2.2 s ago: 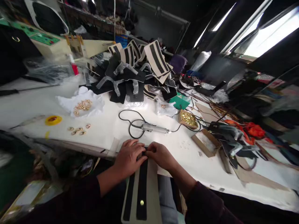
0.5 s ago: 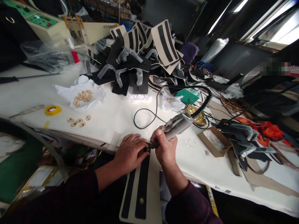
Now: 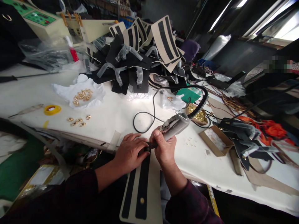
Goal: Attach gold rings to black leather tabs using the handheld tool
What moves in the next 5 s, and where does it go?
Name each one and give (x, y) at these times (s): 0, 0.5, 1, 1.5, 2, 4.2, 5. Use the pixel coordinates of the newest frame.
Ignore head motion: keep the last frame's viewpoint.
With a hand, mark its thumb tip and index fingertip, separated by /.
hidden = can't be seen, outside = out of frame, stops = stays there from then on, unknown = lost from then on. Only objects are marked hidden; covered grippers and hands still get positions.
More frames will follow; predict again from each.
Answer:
grey corded electric screwdriver: (173, 128) (169, 129) (165, 131) (163, 130) (157, 114) (171, 129) (171, 129)
black leather panel with wrapped handle and striped beige back: (142, 184) (142, 184) (142, 184) (142, 184) (145, 178) (152, 159) (150, 153)
left hand: (147, 152)/(148, 148) (146, 152)/(148, 147) (146, 151)/(149, 146) (146, 151)/(150, 143) (148, 153)/(148, 148) (143, 177)/(140, 160) (146, 178)/(144, 176)
right hand: (155, 131)/(156, 139) (150, 133)/(152, 141) (145, 139)/(149, 141) (144, 140)/(149, 142) (148, 127)/(153, 124) (146, 195)/(150, 191) (158, 183)/(149, 197)

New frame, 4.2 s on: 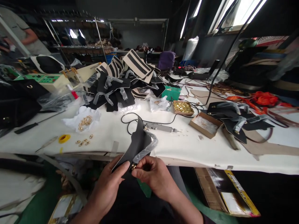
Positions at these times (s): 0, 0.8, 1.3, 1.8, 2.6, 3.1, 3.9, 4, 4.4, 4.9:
black leather panel with wrapped handle and striped beige back: (136, 148) (135, 145) (133, 143) (133, 146) (135, 164) (137, 165) (138, 171) (138, 172) (139, 174) (150, 171)
left hand: (129, 161)/(131, 154) (133, 162)/(136, 165) unknown
right hand: (132, 171)/(138, 172) (141, 162)/(140, 177) (141, 160)/(134, 172) (148, 162)/(144, 178) (153, 172)/(151, 168) (142, 153)/(140, 149) (145, 155)/(143, 162) (146, 157)/(144, 165) (151, 155)/(152, 145) (167, 162)/(166, 150)

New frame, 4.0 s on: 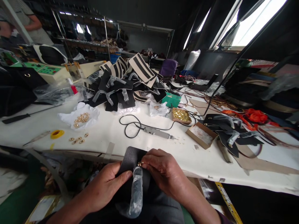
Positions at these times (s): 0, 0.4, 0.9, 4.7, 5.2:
black leather panel with wrapped handle and striped beige back: (135, 179) (136, 180) (147, 178) hidden hidden
black leather panel with wrapped handle and striped beige back: (119, 83) (119, 83) (119, 83) (103, 68) (88, 164)
left hand: (134, 171)/(140, 168) (134, 169)/(140, 163) (143, 167)/(146, 160) unknown
right hand: (145, 163)/(142, 171) (150, 161)/(151, 151) (165, 170)/(165, 158) (119, 79)/(122, 81) unknown

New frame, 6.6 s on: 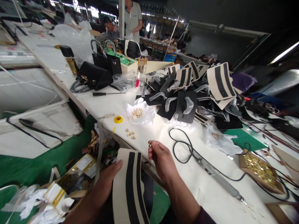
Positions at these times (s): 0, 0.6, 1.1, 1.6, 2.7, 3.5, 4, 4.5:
black leather panel with wrapped handle and striped beige back: (128, 189) outside outside outside outside outside outside outside
small gold ring fitting: (150, 144) (178, 186) (209, 215) (207, 218) (202, 220) hidden hidden hidden
left hand: (123, 159)/(131, 159) (164, 208)/(160, 202) (185, 210)/(179, 191) outside/(186, 203) outside/(187, 212) outside (191, 208)/(205, 207) (186, 204)/(195, 202)
right hand: (152, 140)/(148, 144) (187, 187)/(179, 184) (215, 223)/(204, 213) (211, 223)/(206, 223) outside outside (212, 223)/(199, 205) (200, 214)/(190, 210)

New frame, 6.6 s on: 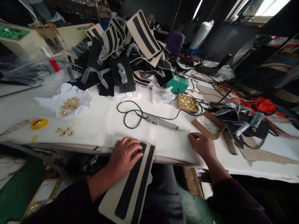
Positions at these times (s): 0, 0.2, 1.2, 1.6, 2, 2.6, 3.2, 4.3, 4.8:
grey corded electric screwdriver: (161, 123) (161, 123) (161, 123) (161, 123) (161, 123) (161, 123) (161, 123) (162, 118) (170, 120)
right hand: (190, 136)/(189, 136) (190, 135)/(190, 137) (190, 136)/(189, 136) (144, 152)/(143, 154) (144, 150)/(142, 151) (143, 150)/(143, 151) (142, 150)/(144, 148) (164, 121)/(162, 116) (148, 126)/(151, 131)

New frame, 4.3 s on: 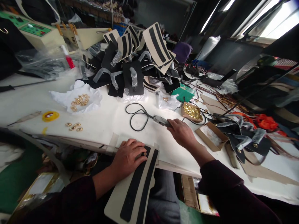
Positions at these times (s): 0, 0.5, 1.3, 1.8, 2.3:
grey corded electric screwdriver: (167, 123) (180, 127) (162, 130) (159, 132) (157, 131)
right hand: (169, 127)/(168, 121) (159, 131)/(159, 136) (144, 135)/(148, 143) (140, 140)/(146, 142) (139, 142)/(146, 143)

